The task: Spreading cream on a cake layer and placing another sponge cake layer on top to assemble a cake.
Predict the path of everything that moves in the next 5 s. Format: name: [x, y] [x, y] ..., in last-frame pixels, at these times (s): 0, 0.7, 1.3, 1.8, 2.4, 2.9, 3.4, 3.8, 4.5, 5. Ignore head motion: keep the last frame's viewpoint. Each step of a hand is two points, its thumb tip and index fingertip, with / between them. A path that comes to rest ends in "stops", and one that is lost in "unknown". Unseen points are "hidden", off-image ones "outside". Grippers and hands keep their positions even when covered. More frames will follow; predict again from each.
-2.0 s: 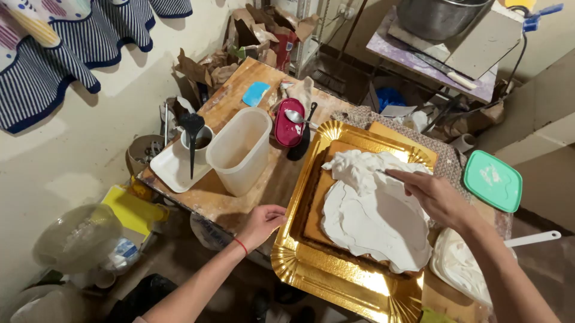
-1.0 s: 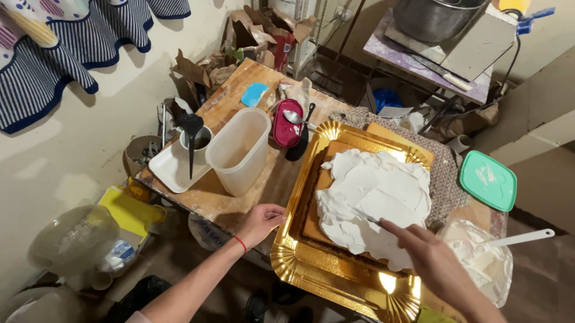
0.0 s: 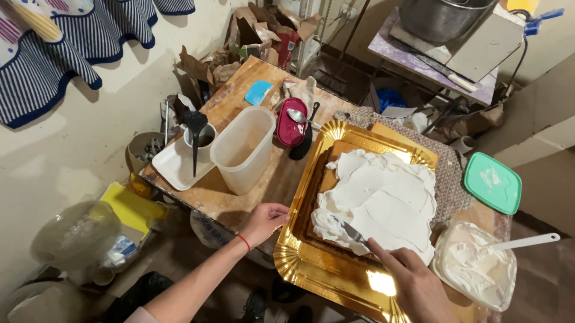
metal icing spatula: [353, 232] [341, 241] [347, 235] [351, 229] [386, 176] [393, 170] [352, 222] [367, 213] [401, 176] [360, 195]
left hand: [289, 217]/[291, 214] [288, 216]/[291, 212] [288, 215]/[291, 212] [288, 214]/[291, 211] [288, 222]/[290, 222] [286, 217]/[287, 220] [280, 223]/[282, 225] stops
right hand: [400, 274]/[372, 240] [358, 287]/[356, 259] [375, 288]/[360, 258] [396, 251]/[374, 230] [416, 199]/[407, 180] [412, 194]/[408, 177] [377, 249]/[364, 220] [395, 256]/[383, 230] [425, 205]/[417, 184] [388, 218]/[371, 198]

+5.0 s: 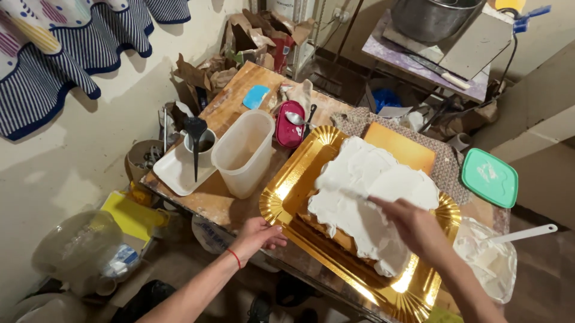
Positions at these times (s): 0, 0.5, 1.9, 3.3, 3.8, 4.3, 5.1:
metal icing spatula: [358, 194] [383, 198] [364, 189] [370, 178] [383, 230] [390, 206] [384, 159]
left hand: [279, 226]/[281, 229] [279, 226]/[282, 228] [296, 219]/[297, 216] [290, 209]/[291, 201] [292, 213]/[294, 206] [286, 238]/[286, 228] [286, 218]/[286, 211]
right hand: [386, 216]/[368, 196] [417, 229]/[399, 203] [393, 196]/[378, 185] [402, 198]/[388, 184] [416, 246]/[395, 225] [425, 224]/[412, 206] [412, 171]/[401, 160]

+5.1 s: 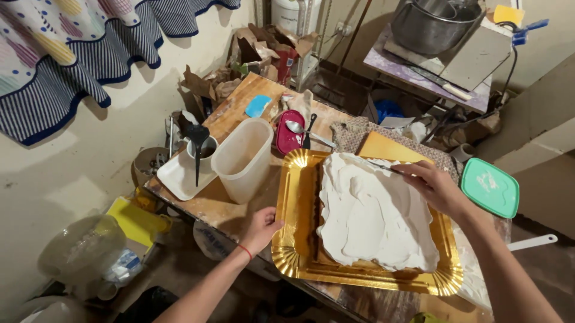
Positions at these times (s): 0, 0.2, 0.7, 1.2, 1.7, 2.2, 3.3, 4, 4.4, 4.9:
metal icing spatula: [381, 166] [372, 174] [394, 180] [377, 195] [399, 230] [387, 189] [384, 231] [396, 202] [362, 168] [372, 241]
left hand: [284, 223]/[285, 216] [284, 214]/[286, 208] [282, 214]/[284, 208] [282, 209]/[284, 202] [282, 206]/[283, 202] [275, 216]/[277, 216] [275, 220]/[279, 220] [292, 194]/[295, 196] [296, 209]/[297, 204] [298, 210]/[299, 204]
right hand: [408, 178]/[398, 167] [398, 184]/[385, 174] [424, 203]/[409, 188] [408, 209]/[392, 196] [438, 256]/[418, 237] [415, 206]/[402, 189] [422, 267]/[396, 236] [436, 229]/[418, 208] [387, 180]/[373, 168] [414, 249]/[389, 235]

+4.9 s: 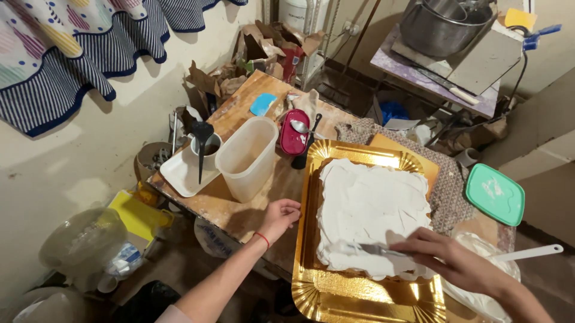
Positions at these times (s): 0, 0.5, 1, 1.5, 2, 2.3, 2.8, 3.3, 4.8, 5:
metal icing spatula: [374, 249] [375, 221] [385, 162] [339, 163] [335, 197] [328, 214] [314, 213] [323, 221] [384, 192] [371, 218]
gold tray with cream-topped sponge cake: [368, 230] [369, 230] [372, 237] [368, 237] [371, 242] [371, 243] [372, 247] [370, 247] [361, 238] [362, 237]
left hand: [299, 213]/[299, 207] [299, 239]/[299, 241] [304, 267]/[302, 269] [314, 299]/[315, 294] [306, 290]/[303, 290] [297, 264]/[297, 258] [281, 214]/[285, 218] [294, 255]/[295, 260] [275, 267]/[281, 266] [275, 266]/[281, 264]
right hand: [417, 258]/[391, 243] [412, 243]/[394, 224] [416, 168]/[403, 158] [359, 153]/[346, 151] [360, 186]/[347, 184] [355, 203]/[341, 200] [340, 204]/[322, 200] [351, 203]/[335, 203] [412, 216]/[402, 197] [405, 238]/[387, 221]

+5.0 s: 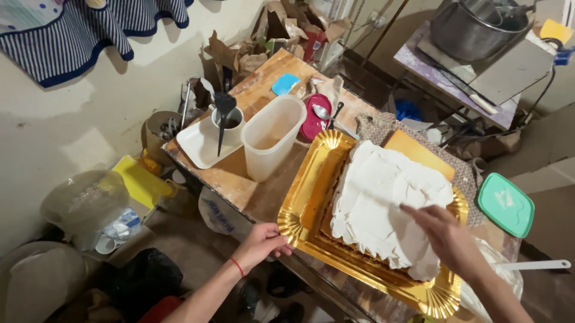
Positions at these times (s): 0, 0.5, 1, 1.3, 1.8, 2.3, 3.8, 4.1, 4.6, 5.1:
metal icing spatula: [388, 203] [419, 162] [429, 205] [454, 187] [422, 247] [426, 168] [405, 170] [387, 190] [422, 182] [380, 173]
right hand: [420, 224]/[404, 206] [446, 184]/[436, 167] [460, 230]/[446, 213] [484, 219]/[477, 200] [465, 273]/[446, 249] [456, 187]/[444, 172] [433, 190]/[420, 175] [417, 209]/[401, 194] [455, 209]/[440, 190] [409, 191]/[395, 177]

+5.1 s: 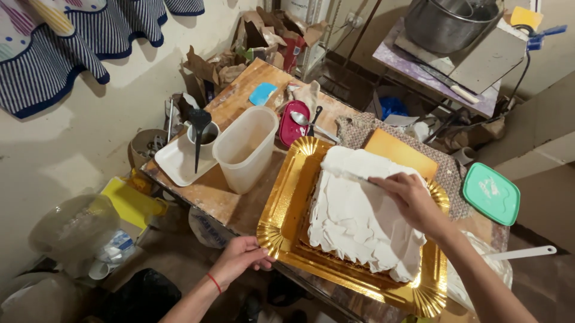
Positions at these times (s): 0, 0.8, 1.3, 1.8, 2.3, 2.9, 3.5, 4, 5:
metal icing spatula: [358, 177] [422, 236] [430, 259] [354, 263] [427, 237] [431, 237] [365, 255] [365, 234] [347, 255]
left hand: [266, 250]/[271, 249] [269, 256]/[271, 258] [271, 259]/[271, 267] [282, 273]/[283, 280] [284, 271]/[284, 279] [283, 271]/[284, 278] [278, 265]/[278, 272] [268, 239]/[272, 242] [268, 239]/[270, 242]
right hand: [388, 193]/[372, 180] [448, 286]/[441, 260] [450, 309]/[448, 283] [376, 309]/[366, 281] [432, 277]/[433, 253] [435, 277]/[434, 250] [392, 295]/[380, 265] [387, 282]/[377, 246] [372, 300]/[357, 269]

